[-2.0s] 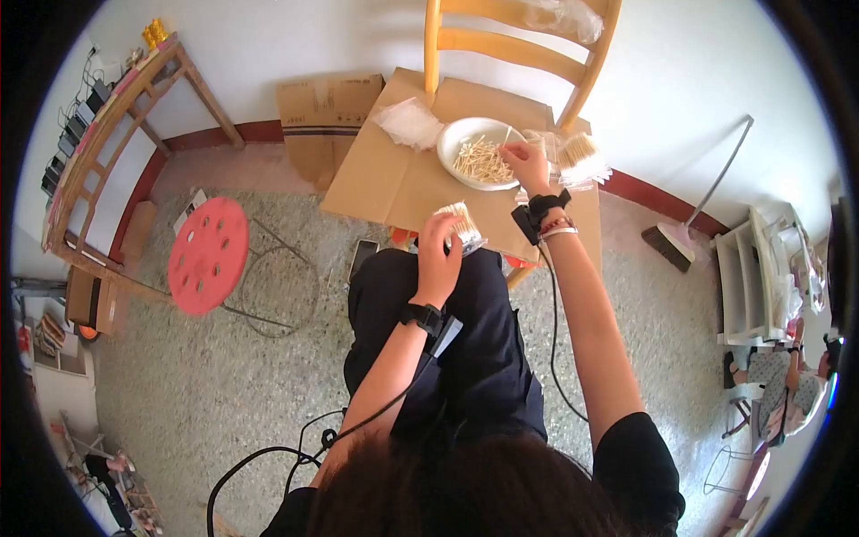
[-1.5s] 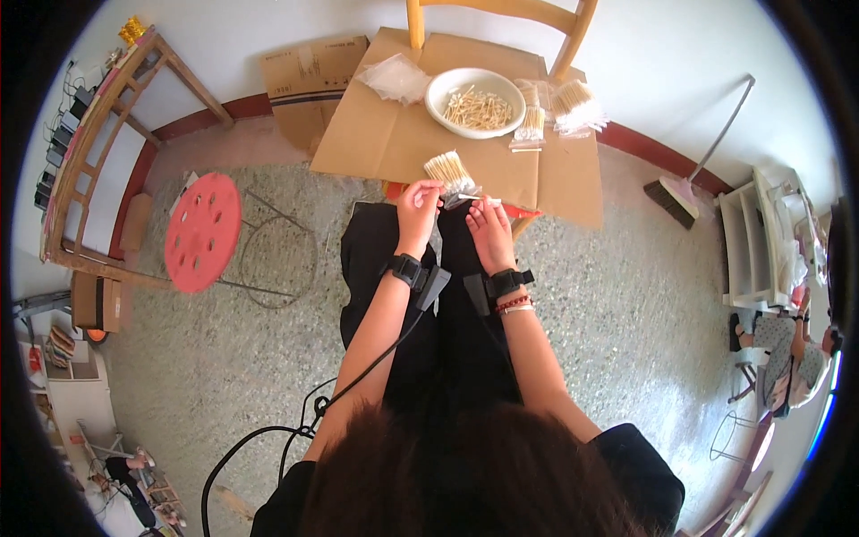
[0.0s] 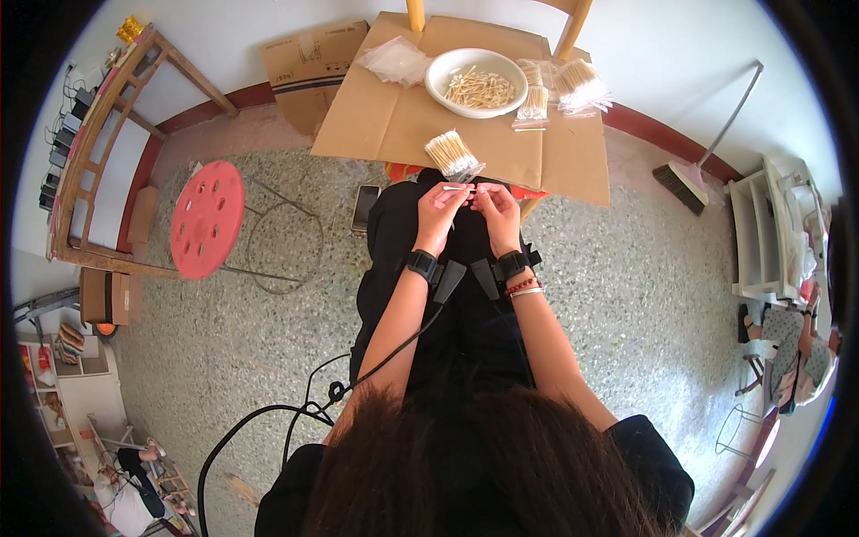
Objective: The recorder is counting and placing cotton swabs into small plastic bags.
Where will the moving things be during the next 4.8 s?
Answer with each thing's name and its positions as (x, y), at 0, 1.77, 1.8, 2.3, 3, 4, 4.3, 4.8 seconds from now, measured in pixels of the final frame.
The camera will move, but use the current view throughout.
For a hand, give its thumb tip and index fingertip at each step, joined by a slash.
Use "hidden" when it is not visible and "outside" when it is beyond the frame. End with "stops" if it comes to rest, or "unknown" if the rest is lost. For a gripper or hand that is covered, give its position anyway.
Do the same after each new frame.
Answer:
wooden cotton swab: (459, 188) (477, 184) (476, 184) hidden hidden hidden hidden hidden
left hand: (465, 191)/(465, 187) (449, 173)/(444, 163) (449, 173)/(444, 163) (452, 177)/(449, 170) (452, 177)/(454, 164) (466, 182)/(468, 164) (469, 182)/(469, 163) (477, 185)/(474, 165)
right hand: (480, 189)/(477, 187) (484, 185)/(488, 191) (483, 184)/(488, 191) (475, 182)/(478, 188) (479, 183)/(480, 180) (523, 113)/(519, 109) (495, 106)/(491, 108) (493, 98)/(496, 98)

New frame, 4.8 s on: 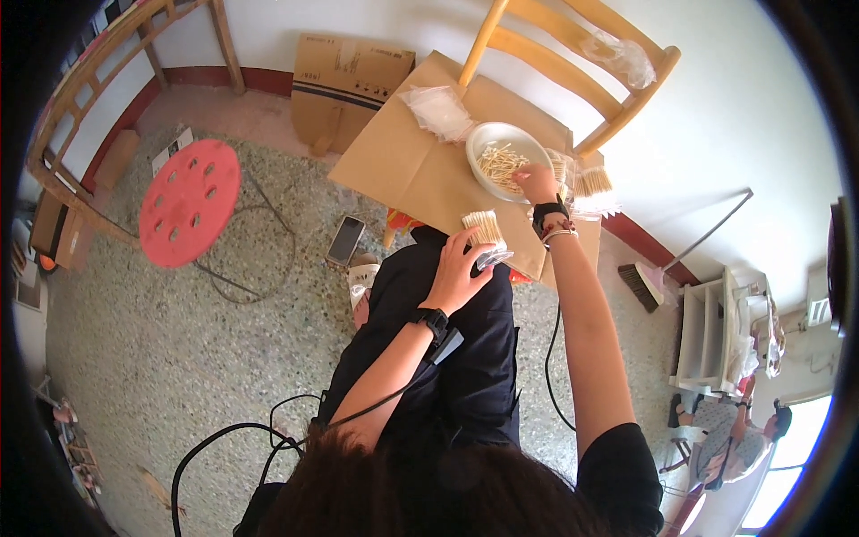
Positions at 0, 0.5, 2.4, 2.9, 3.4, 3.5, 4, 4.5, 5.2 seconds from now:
left hand: (487, 263)/(490, 244) (480, 260)/(482, 253) (493, 266)/(493, 266) (481, 258)/(477, 246) (486, 259)/(482, 253) (487, 261)/(484, 255) (476, 248)/(484, 233) (478, 252)/(485, 243) (480, 253)/(488, 245)
right hand: (514, 178)/(516, 178) (542, 183)/(551, 169) (502, 274)/(493, 271) (507, 282)/(497, 288) (493, 274)/(485, 278) (492, 271)/(484, 277) (496, 265)/(486, 271) (496, 249)/(488, 257) (501, 248)/(499, 251)

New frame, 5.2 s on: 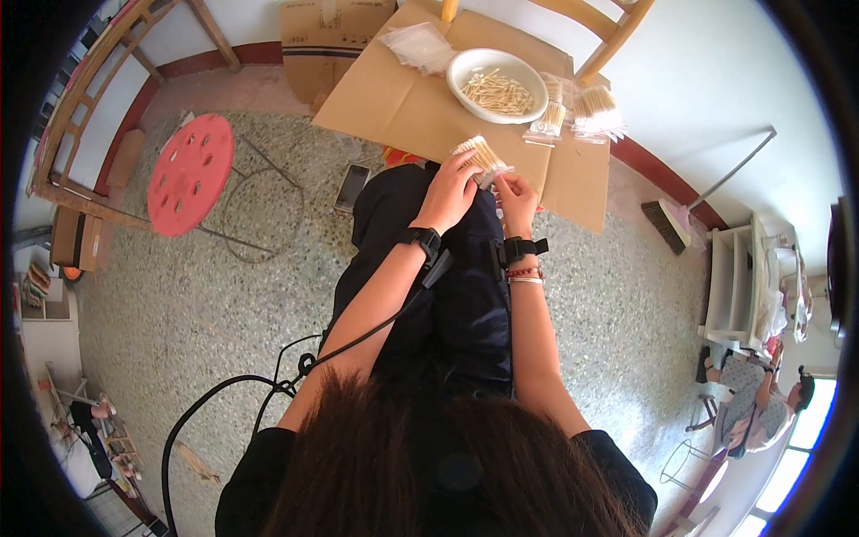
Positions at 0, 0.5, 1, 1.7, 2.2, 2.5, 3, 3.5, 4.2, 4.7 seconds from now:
wooden cotton swab: hidden hidden hidden hidden hidden hidden hidden hidden (516, 95) (491, 152)
left hand: (472, 180)/(479, 171) (470, 182)/(478, 168) (471, 183)/(480, 160) (471, 187)/(481, 164) (472, 186)/(482, 160) (486, 187)/(486, 161) (479, 180)/(481, 161) (480, 179)/(480, 154) (473, 171)/(473, 156) (459, 163)/(458, 153)
right hand: (497, 175)/(496, 178) (492, 178)/(493, 181) (488, 182)/(488, 183) (485, 184)/(486, 186) (486, 176)/(484, 183) (494, 182)/(493, 189) (515, 104)/(516, 102) (497, 116)/(498, 111) (503, 97)/(510, 99) (500, 156)/(494, 148)

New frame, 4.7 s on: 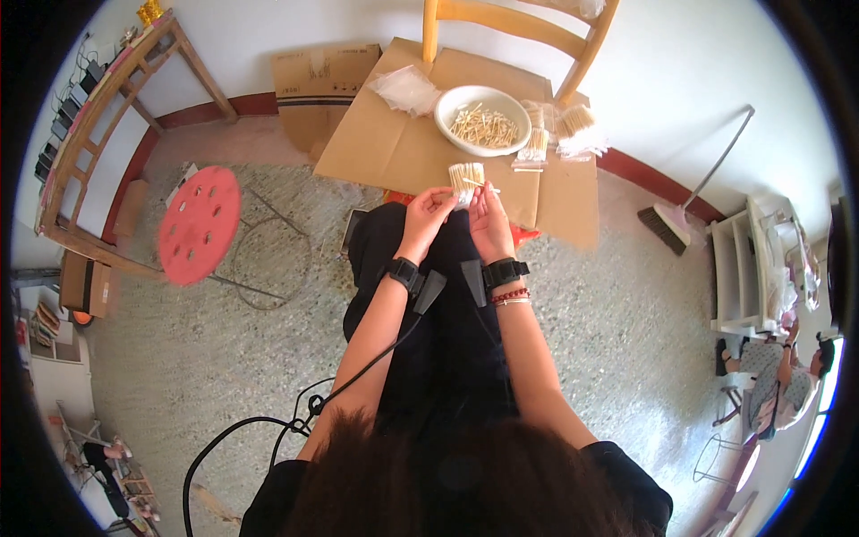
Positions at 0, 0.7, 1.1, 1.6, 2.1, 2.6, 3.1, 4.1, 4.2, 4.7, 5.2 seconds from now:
wooden cotton swab: (483, 185) (462, 215) (450, 203) (443, 204) (485, 212) (480, 212) hidden hidden hidden hidden hidden
left hand: (455, 199)/(453, 190) (465, 216)/(461, 201) (451, 206)/(453, 202) (442, 202)/(448, 203) (476, 207)/(468, 202) (471, 204)/(467, 203) (469, 211)/(465, 207) (458, 212)/(469, 199) (458, 212)/(467, 200) stops
right hand: (492, 188)/(485, 181) (465, 217)/(467, 204) (462, 215)/(467, 197) (460, 221)/(457, 221) (486, 222)/(484, 227) (481, 220)/(482, 227) (477, 218)/(478, 224) (474, 212)/(471, 215) (474, 212)/(470, 216) (507, 147)/(506, 145) (490, 115)/(494, 119)

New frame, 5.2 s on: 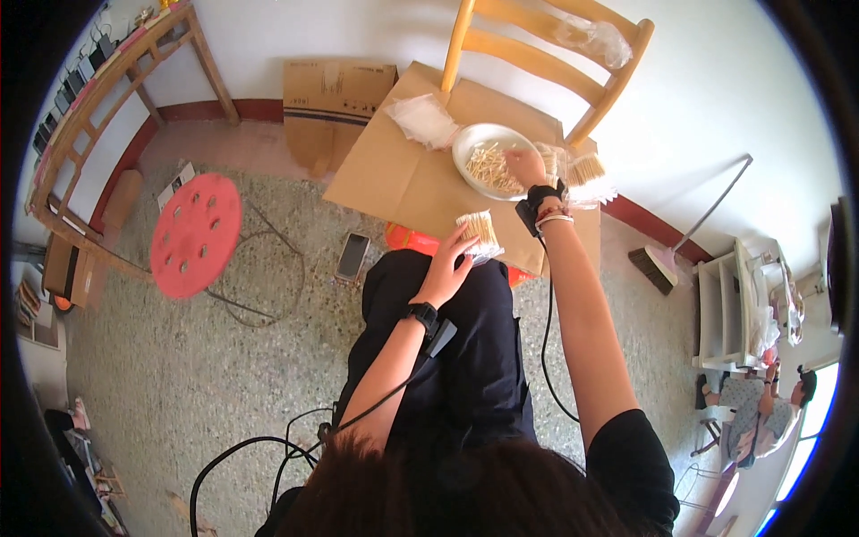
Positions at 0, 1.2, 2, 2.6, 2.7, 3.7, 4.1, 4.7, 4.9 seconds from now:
wooden cotton swab: hidden (473, 265) (465, 254) (492, 264) (491, 263) (494, 262) hidden hidden hidden
left hand: (470, 256)/(476, 235) (473, 267)/(472, 258) (470, 257)/(474, 257) (480, 255)/(476, 250) (480, 256)/(475, 251) (482, 254)/(482, 245) stops
right hand: (502, 154)/(505, 157) (475, 271)/(481, 270) (483, 270)/(481, 268) (504, 273)/(497, 281) (504, 273)/(498, 281) (497, 264)/(492, 271) (502, 265)/(497, 272) (491, 256)/(487, 258) (490, 255)/(487, 259)

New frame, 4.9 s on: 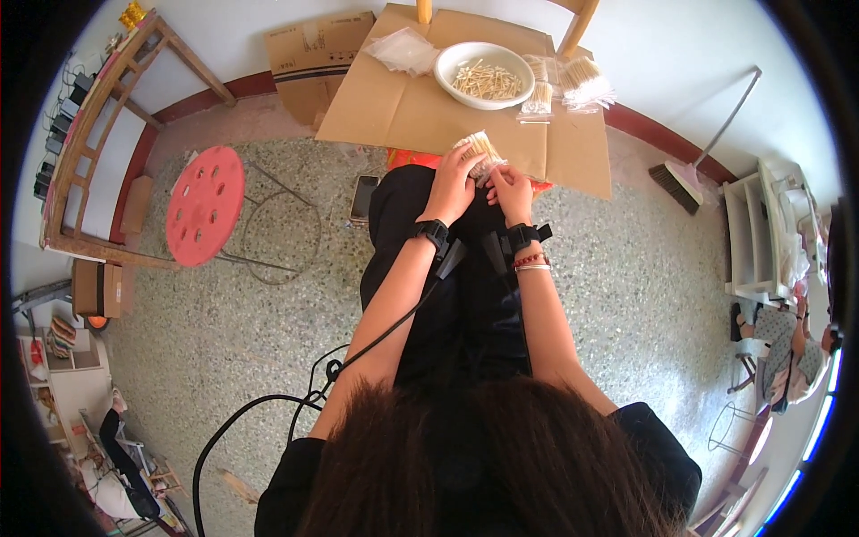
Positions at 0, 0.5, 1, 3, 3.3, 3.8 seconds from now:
small plastic bag of cotton swabs: (483, 152) (473, 138) (467, 129) (460, 141) (463, 144) (467, 158)
left hand: (474, 175)/(483, 155) (469, 146)/(469, 134) (460, 126)/(467, 124) (442, 122)/(457, 127) (452, 123)/(458, 127) (462, 136)/(465, 139)
right hand: (492, 168)/(491, 174) (502, 141)/(512, 128) (474, 128)/(472, 122) (470, 135)/(462, 129) (463, 142)/(463, 129) (477, 144)/(471, 137)

